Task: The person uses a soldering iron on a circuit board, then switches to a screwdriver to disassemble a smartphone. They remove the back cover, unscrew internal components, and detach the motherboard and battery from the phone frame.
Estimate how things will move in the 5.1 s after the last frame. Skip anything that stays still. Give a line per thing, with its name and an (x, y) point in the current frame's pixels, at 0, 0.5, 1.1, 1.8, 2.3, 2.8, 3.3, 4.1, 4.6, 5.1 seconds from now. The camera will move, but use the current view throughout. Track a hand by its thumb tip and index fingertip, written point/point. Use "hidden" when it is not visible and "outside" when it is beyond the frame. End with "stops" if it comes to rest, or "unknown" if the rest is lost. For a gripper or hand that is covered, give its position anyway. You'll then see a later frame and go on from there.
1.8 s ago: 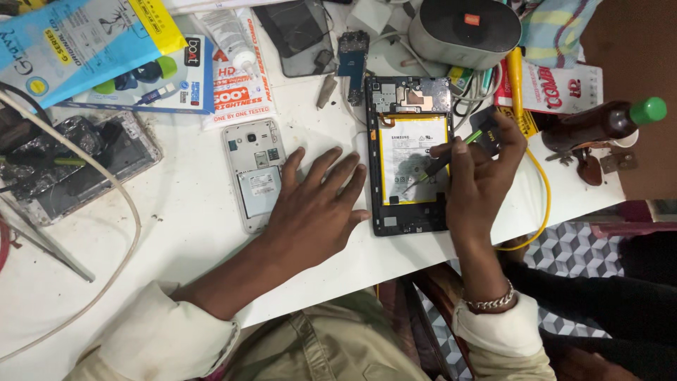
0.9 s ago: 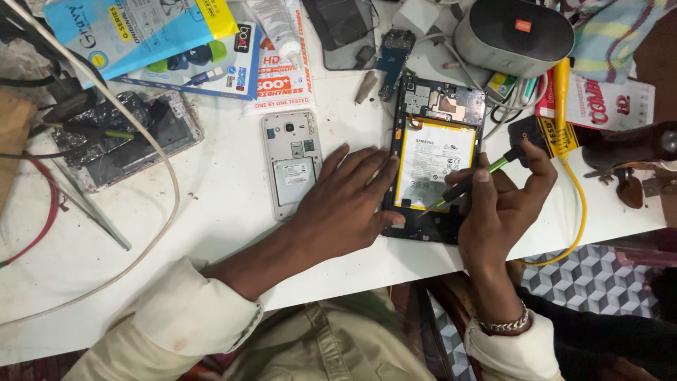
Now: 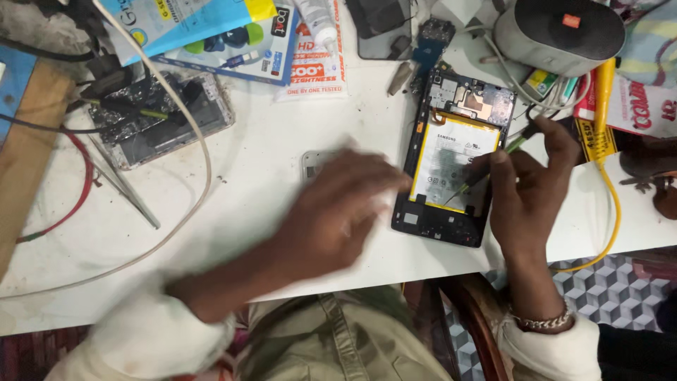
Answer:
green and black screwdriver: (492, 163) (365, 134) (360, 138) (341, 151) (346, 152) (346, 153) (348, 154) stops
white smartphone without back cover: (320, 175) (339, 201) stops
left hand: (375, 213)/(396, 184) (328, 206)/(320, 142) (328, 206)/(325, 153) (329, 205)/(323, 150) (330, 204)/(325, 141) (328, 206)/(309, 105) (330, 204)/(325, 147) (328, 205)/(325, 161) stops
right hand: (504, 153)/(549, 125) (365, 135)/(400, 89) (360, 144)/(387, 109) (348, 165)/(356, 139) (348, 167)/(369, 134) (340, 173)/(369, 134) (336, 170)/(361, 133) (336, 171)/(374, 136) (339, 166)/(376, 138) (336, 164)/(368, 130)

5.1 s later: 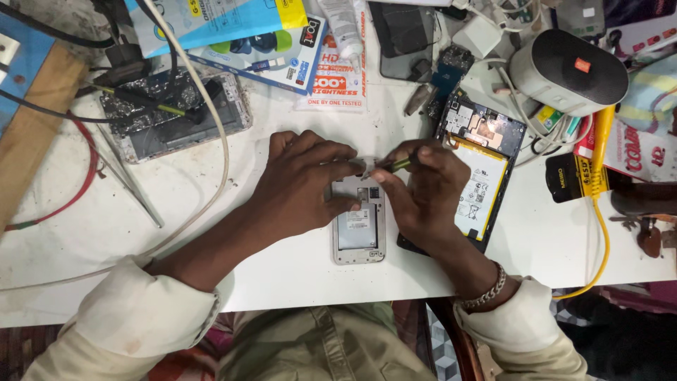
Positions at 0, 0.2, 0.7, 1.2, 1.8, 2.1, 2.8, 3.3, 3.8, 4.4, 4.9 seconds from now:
green and black screwdriver: (395, 165) (396, 166) (396, 165) (394, 166) (407, 161) (413, 155) (409, 155) (401, 154) (402, 156) (396, 151) (397, 152)
left hand: (355, 212)/(357, 173) (355, 212)/(359, 172) (356, 212)/(358, 173) (355, 213)/(358, 174) (357, 212)/(360, 173) (358, 204)/(360, 174) (353, 197)/(361, 177) (352, 197)/(361, 178) (354, 197)/(362, 177) (356, 183)/(360, 177) (348, 180)/(353, 178)
right hand: (374, 172)/(420, 144) (393, 181)/(422, 155) (395, 180)/(430, 155) (388, 185)/(426, 155) (396, 160)/(444, 139) (410, 154)/(456, 138) (402, 158)/(449, 141) (403, 170)/(440, 140) (407, 166)/(438, 139) (398, 162)/(428, 127) (395, 161)/(434, 127)

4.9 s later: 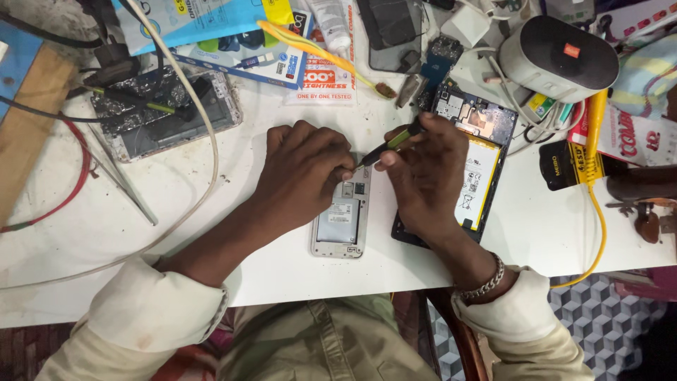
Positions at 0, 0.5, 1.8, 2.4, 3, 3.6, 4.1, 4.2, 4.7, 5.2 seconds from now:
green and black screwdriver: (387, 146) (393, 145) (410, 134) (411, 134) (408, 137) (408, 151) (393, 170) (380, 184) (371, 192) (365, 200)
white smartphone without back cover: (343, 205) (343, 207) (340, 204) (342, 205) (341, 205) (339, 202) (343, 198) (345, 193) (343, 180) (342, 182)
left hand: (340, 176)/(345, 174) (341, 180)/(350, 171) (320, 155)/(323, 146) (343, 212)/(334, 155) (339, 211)/(333, 163) (338, 206)/(330, 159) (344, 199)/(321, 157) (344, 195)/(318, 155) (342, 183)/(322, 137) (343, 184)/(324, 133)
right hand: (386, 156)/(424, 120) (397, 149)/(436, 117) (412, 137)/(456, 111) (413, 136)/(455, 109) (410, 138)/(453, 113) (411, 150)/(442, 120) (394, 169)/(420, 133) (381, 184)/(402, 149) (370, 191)/(392, 159) (362, 208)/(382, 171)

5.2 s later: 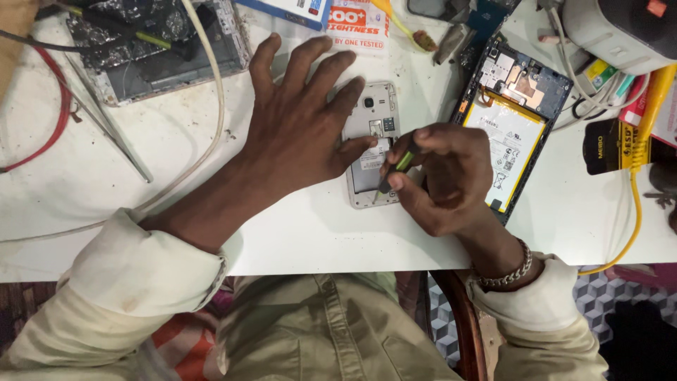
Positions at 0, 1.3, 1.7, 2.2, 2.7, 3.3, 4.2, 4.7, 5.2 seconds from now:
green and black screwdriver: (398, 168) (388, 180) (387, 186) (395, 184) (398, 180) (402, 183) (412, 155) (412, 157) (412, 162)
white smartphone without back cover: (372, 144) (371, 146) (375, 148) (375, 148) (378, 159) (372, 157) (383, 115) stops
left hand: (368, 145)/(353, 80) (364, 145)/(353, 83) (368, 130)/(354, 77) (327, 72)/(343, 57) (350, 104)/(348, 73) (364, 210)/(384, 161) (364, 184)/(372, 166) stops
right hand: (391, 177)/(426, 135) (374, 209)/(385, 170) (381, 218)/(394, 174) (388, 207)/(407, 160) (391, 203)/(411, 159) (394, 203)/(419, 162) (401, 162)/(446, 133) (402, 162)/(451, 141) (405, 169)/(454, 148)

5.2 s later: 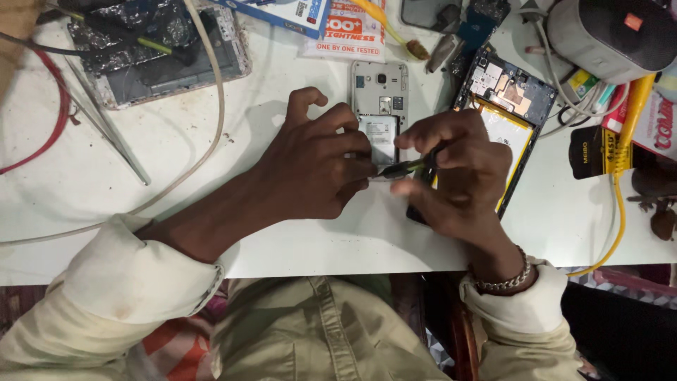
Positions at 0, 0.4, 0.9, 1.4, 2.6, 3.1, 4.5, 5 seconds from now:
right hand: (400, 174)/(447, 154) (415, 171)/(453, 155) (420, 173)/(451, 148) (414, 164)/(449, 134) (401, 172)/(446, 139) (399, 180)/(429, 148) (406, 168)/(448, 149) (377, 174)/(418, 143)

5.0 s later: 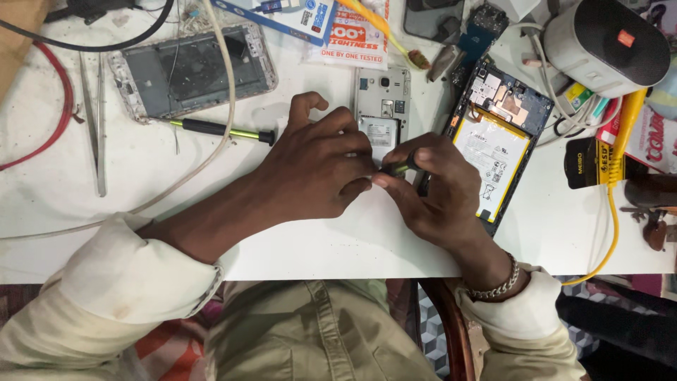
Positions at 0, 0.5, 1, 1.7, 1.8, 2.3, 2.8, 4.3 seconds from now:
green and black screwdriver: (400, 167) (409, 170) (415, 149) (442, 147) (449, 141) (442, 137) (445, 125) (485, 122)
white smartphone without back cover: (382, 124) (378, 122) (378, 123) (379, 122) (379, 122) (379, 122) (379, 122) (394, 131)
left hand: (365, 186)/(365, 176) (364, 188)/(366, 175) (365, 187)/(366, 174) (364, 162)/(362, 159) (347, 132)/(347, 133) (309, 106)/(319, 104) (348, 153)/(360, 144) (372, 189)/(371, 168)
right hand: (376, 178)/(417, 147) (384, 171)/(426, 143) (414, 157)/(448, 124) (439, 147)/(492, 115) (444, 142)/(497, 111) (439, 137)/(490, 105) (440, 126)/(493, 94) (482, 124)/(549, 97)

